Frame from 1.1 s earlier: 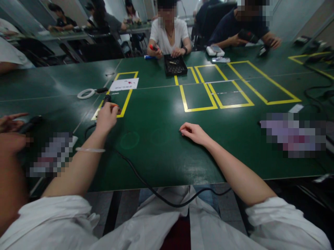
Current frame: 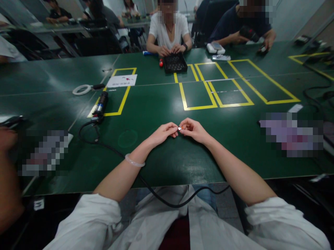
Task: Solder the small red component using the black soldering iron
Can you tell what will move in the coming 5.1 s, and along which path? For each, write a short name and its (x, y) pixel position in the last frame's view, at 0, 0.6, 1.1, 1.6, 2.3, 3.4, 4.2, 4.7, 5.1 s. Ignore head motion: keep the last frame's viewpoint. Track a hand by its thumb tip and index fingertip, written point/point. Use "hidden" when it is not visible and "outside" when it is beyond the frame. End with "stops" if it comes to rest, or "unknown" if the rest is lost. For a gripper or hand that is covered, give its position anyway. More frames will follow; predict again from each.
black corded soldering iron with blue band: (102, 104) (102, 104) (102, 104) (102, 104) (102, 104) (102, 102) (129, 106) (148, 110) (178, 115)
left hand: (179, 129)/(178, 131) (180, 133)/(178, 129) (179, 133)/(177, 129) (179, 132)/(177, 129) (179, 132)/(177, 129) (120, 116)/(113, 107) unknown

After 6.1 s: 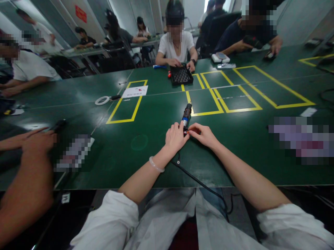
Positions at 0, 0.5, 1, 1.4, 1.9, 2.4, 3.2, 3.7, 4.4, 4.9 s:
black corded soldering iron with blue band: (186, 118) (179, 118) (134, 115) (115, 114) (116, 110) (116, 114) stops
left hand: (189, 134)/(184, 123) (179, 133)/(175, 120) (136, 126)/(130, 118) (118, 124)/(110, 121) (120, 115)/(118, 115) (187, 133)/(188, 126) (186, 135)/(184, 133) (187, 137)/(184, 133) (163, 128)/(162, 121) (117, 128)/(109, 123)
right hand: (189, 133)/(189, 132) (191, 131)/(190, 128) (191, 131)/(190, 129) (190, 132)/(190, 132) (190, 132)/(189, 133) (186, 139)/(186, 132) (187, 133)/(187, 132) stops

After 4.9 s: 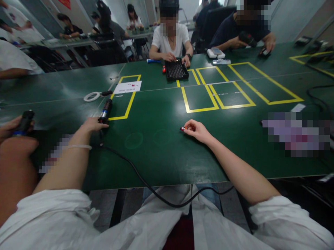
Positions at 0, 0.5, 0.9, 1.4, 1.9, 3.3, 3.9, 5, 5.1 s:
black corded soldering iron with blue band: (106, 111) (125, 112) (145, 112) (175, 115) (179, 116) (180, 117) (180, 117) (167, 114) (157, 112)

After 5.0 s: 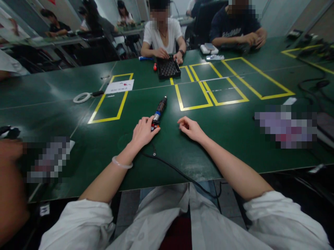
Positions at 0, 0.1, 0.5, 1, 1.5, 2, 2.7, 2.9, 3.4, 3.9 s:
black corded soldering iron with blue band: (159, 113) (148, 112) (113, 109) (107, 109) (106, 107) (103, 107) (102, 112) stops
left hand: (158, 128)/(154, 117) (149, 126)/(144, 116) (117, 121)/(109, 115) (111, 121)/(104, 116) (111, 120)/(104, 117) (110, 115)/(108, 115) (176, 130)/(177, 122) (174, 128)/(177, 123) (176, 133)/(174, 129) (176, 133)/(174, 130)
right hand: (181, 128)/(178, 125) (181, 128)/(178, 125) (180, 128)/(178, 127) (180, 128)/(178, 127) (179, 129)/(178, 128) (179, 129)/(177, 129) (174, 134)/(174, 131) stops

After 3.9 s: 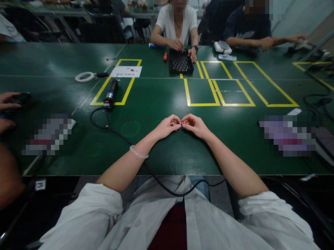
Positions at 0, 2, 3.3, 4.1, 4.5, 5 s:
black corded soldering iron with blue band: (111, 94) (113, 92) (175, 110) (177, 109) (176, 108) (165, 106)
left hand: (182, 126)/(180, 123) (117, 106)/(108, 101) (178, 129)/(173, 115) (177, 128)/(173, 115) (179, 124)/(171, 114) (163, 122)/(158, 110)

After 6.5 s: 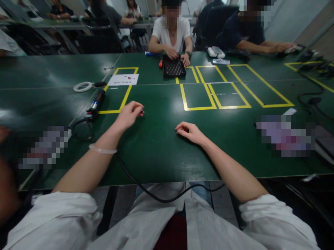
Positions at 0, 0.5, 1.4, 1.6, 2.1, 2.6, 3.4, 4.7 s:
small red component: (142, 112) (174, 132) stops
left hand: (133, 106)/(134, 106) (175, 130)/(178, 123) (175, 132)/(174, 131) (175, 131)/(175, 131) (176, 136)/(175, 129) (175, 133)/(174, 130) (173, 132)/(173, 130) (173, 133)/(173, 134)

